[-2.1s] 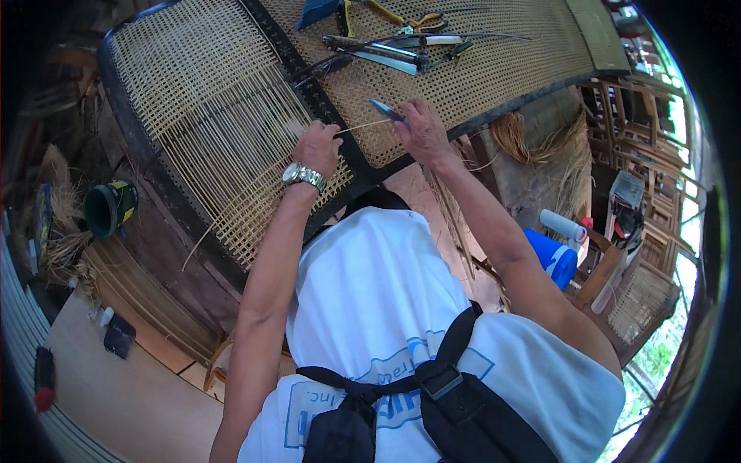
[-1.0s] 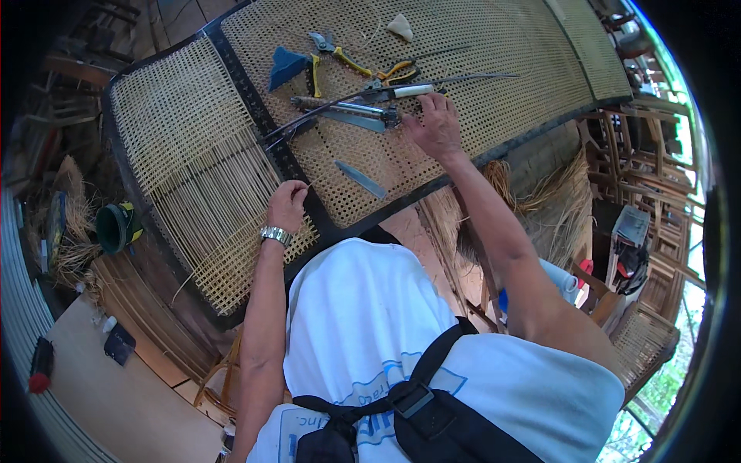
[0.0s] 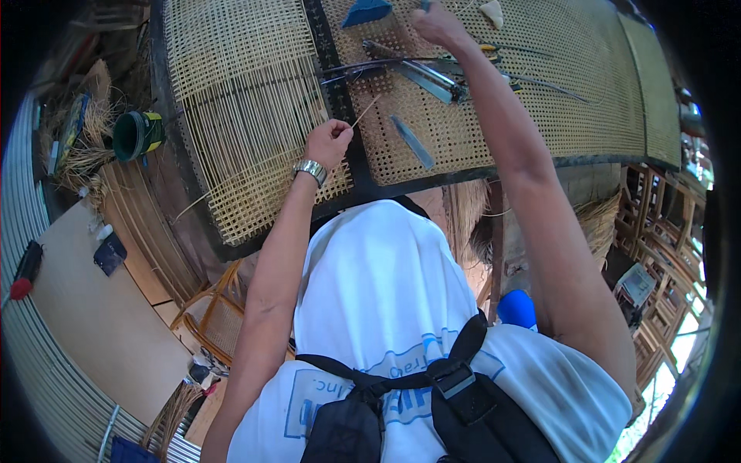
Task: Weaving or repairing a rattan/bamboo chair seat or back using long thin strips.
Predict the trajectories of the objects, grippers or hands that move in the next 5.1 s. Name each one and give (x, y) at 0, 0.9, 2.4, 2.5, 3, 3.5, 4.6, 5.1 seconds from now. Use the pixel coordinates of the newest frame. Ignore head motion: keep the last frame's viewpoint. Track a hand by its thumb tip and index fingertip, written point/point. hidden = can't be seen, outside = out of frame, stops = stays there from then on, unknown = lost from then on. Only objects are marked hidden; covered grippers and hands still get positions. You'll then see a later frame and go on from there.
short blue-gray knife blade: (412, 141) (412, 141) (412, 141) (412, 141) (420, 140) (433, 137) stops
yellow-handled pruning shears: (424, 6) (410, 144) (455, 116) stops
long thin rattan strip: (276, 168) (273, 166) (258, 171) (257, 172) (255, 173) (257, 172) (259, 166) (258, 162)
left hand: (351, 130)/(348, 131) (345, 132)/(346, 129) (338, 141)/(341, 131) (335, 139)/(336, 132) (331, 141)/(328, 137) stops
right hand: (418, 15)/(428, 14) (396, 159)/(409, 140) (347, 160)/(350, 138) (346, 160)/(349, 139) (359, 160)/(363, 138) (385, 160)/(398, 136) (411, 166)/(420, 144) (497, 82)/(515, 87)

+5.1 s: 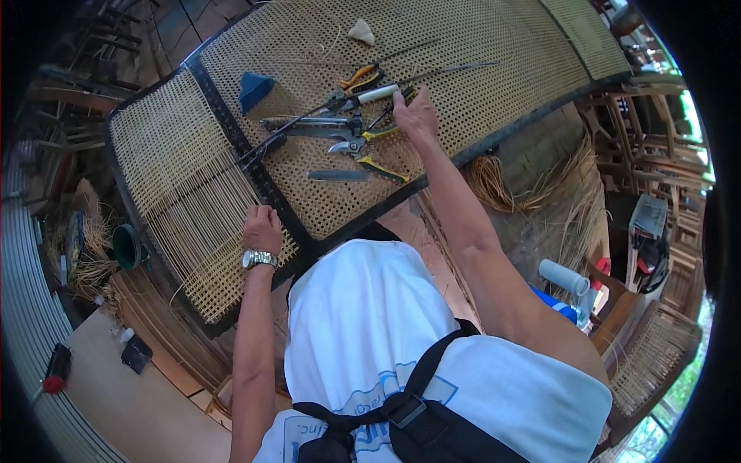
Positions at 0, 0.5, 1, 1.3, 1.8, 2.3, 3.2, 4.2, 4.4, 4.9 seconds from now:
awl with black and yellow handle: (402, 97) (420, 93) (381, 98) (298, 163) (276, 181) (273, 187) (260, 212) (254, 214) stops
left hand: (274, 211)/(271, 210) (271, 213)/(268, 210) (273, 213)/(270, 212) (273, 210)/(270, 208) (275, 211)/(273, 208) (273, 211)/(273, 207) (286, 206)/(281, 200) (195, 265)/(171, 264) (186, 283)/(175, 288) (176, 284)/(178, 296)
right hand: (400, 94)/(423, 90) (420, 88)/(435, 85) (373, 97)/(384, 85) (304, 163)/(304, 139) (281, 188)/(274, 165) (280, 195)/(271, 173) (257, 208)/(254, 193) (293, 148)/(301, 144) (341, 174)/(344, 168) (345, 219)/(348, 217)

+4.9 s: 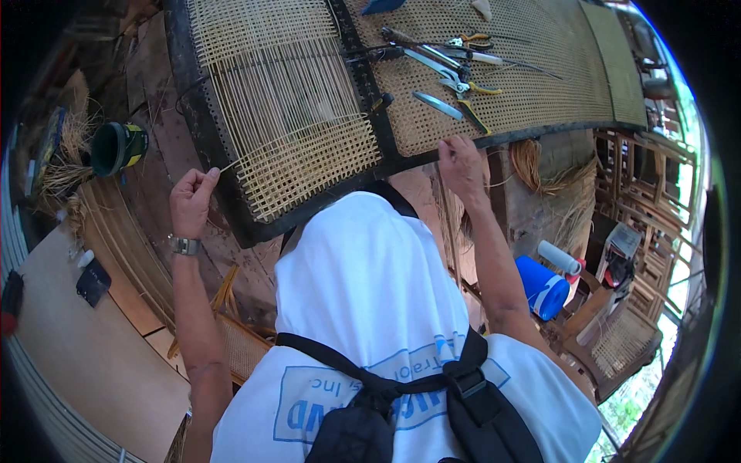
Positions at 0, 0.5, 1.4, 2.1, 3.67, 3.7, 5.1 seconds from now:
long thin rattan strip: (284, 137) (283, 139) (271, 143) (249, 152) (279, 144) (277, 145) (267, 150)
long flat metal blade: (431, 64) (431, 64) (431, 64) (431, 64) (431, 64) (431, 64) (391, 60)
left hand: (211, 167)/(206, 186) (229, 164)/(224, 177) (217, 171)/(214, 187) (147, 223)/(141, 217) (209, 199)/(185, 193) (213, 197)/(190, 194) (215, 170)/(215, 173)
right hand: (439, 145)/(441, 144) (365, 146)/(374, 115) (358, 136)/(355, 111) (363, 153)/(364, 128) (446, 72)/(450, 64) (448, 70)/(451, 62) (410, 84)/(423, 78)

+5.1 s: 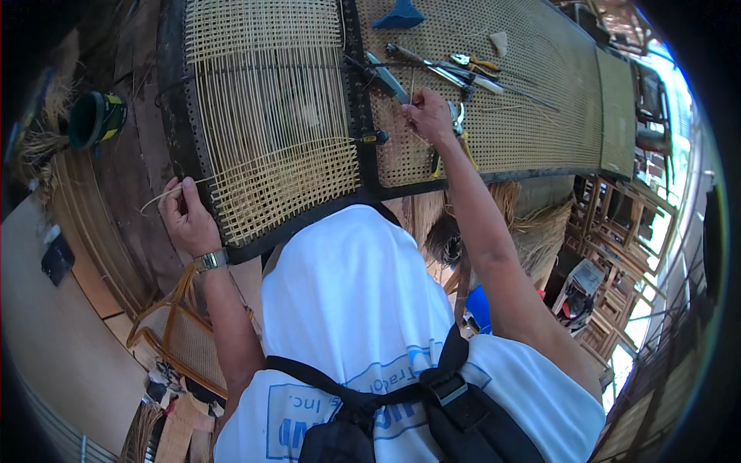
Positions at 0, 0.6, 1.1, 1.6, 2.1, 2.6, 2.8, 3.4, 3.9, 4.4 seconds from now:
long thin rattan strip: (245, 163) (230, 169) (222, 172) stops
long flat metal blade: (390, 81) (467, 87) (324, 112) (328, 137) (327, 130) (316, 127) (315, 137) (311, 103) (297, 119) (260, 144)
left hand: (189, 180)/(189, 182) (216, 176)/(210, 173) (214, 172)/(208, 172) (210, 173)/(207, 172) (208, 175)/(206, 175) (220, 173)/(215, 171) stops
right hand: (404, 109)/(418, 104) (490, 107)/(486, 109) (381, 86)/(384, 82) (378, 97)/(379, 94) (383, 98)/(383, 96) (374, 95)/(375, 92) (379, 93)/(379, 90) (374, 92)/(375, 90) (364, 87)/(362, 85) (343, 111)/(339, 108)

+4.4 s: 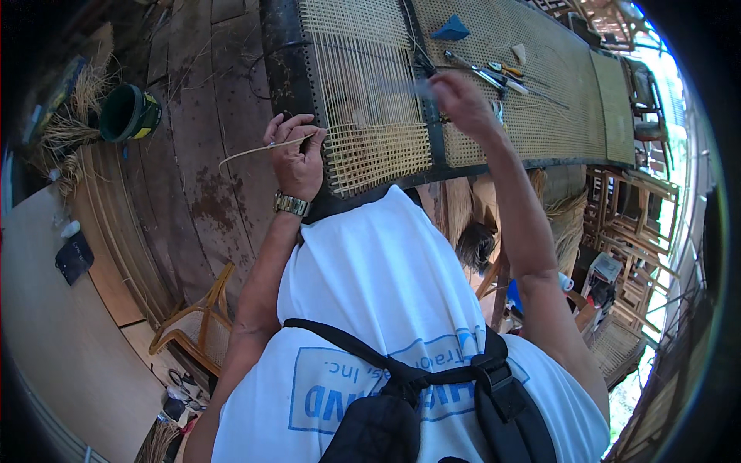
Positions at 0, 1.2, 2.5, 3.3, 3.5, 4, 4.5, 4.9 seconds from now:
long flat metal blade: (405, 88) (379, 111) (395, 97) (393, 100) (395, 80) (404, 73) (393, 94) (375, 113)
left hand: (321, 130)/(315, 129) (319, 131)/(314, 132) (311, 136)/(307, 138) (304, 134)/(299, 140) stops
right hand: (435, 90)/(428, 89) (419, 81)/(410, 83) (428, 80)/(420, 83) (437, 81)/(428, 84) (432, 79)/(423, 82) (436, 80)/(426, 83) (420, 87)/(412, 91) (422, 80)/(414, 85)

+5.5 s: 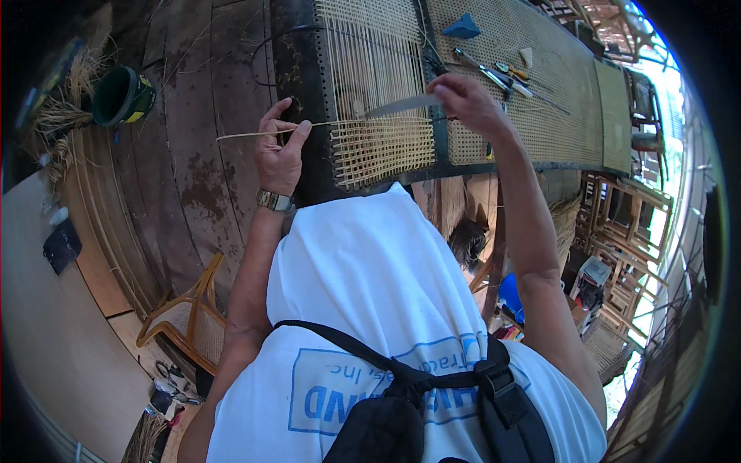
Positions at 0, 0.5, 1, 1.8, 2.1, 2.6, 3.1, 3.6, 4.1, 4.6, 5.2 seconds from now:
long flat metal blade: (403, 105) (438, 84) (438, 74) (447, 80) (444, 102) (436, 107) (445, 105) (437, 105) (435, 106) (430, 109) (444, 102)
right hand: (437, 87)/(428, 90) (456, 77)/(451, 79) (461, 74)/(457, 76) (465, 74)/(465, 74) (458, 78)/(458, 78) (456, 82)/(454, 81) (464, 82)/(463, 82) (457, 82)/(456, 83) (460, 77)/(458, 78) (462, 80)/(460, 81) (461, 89)/(457, 89)

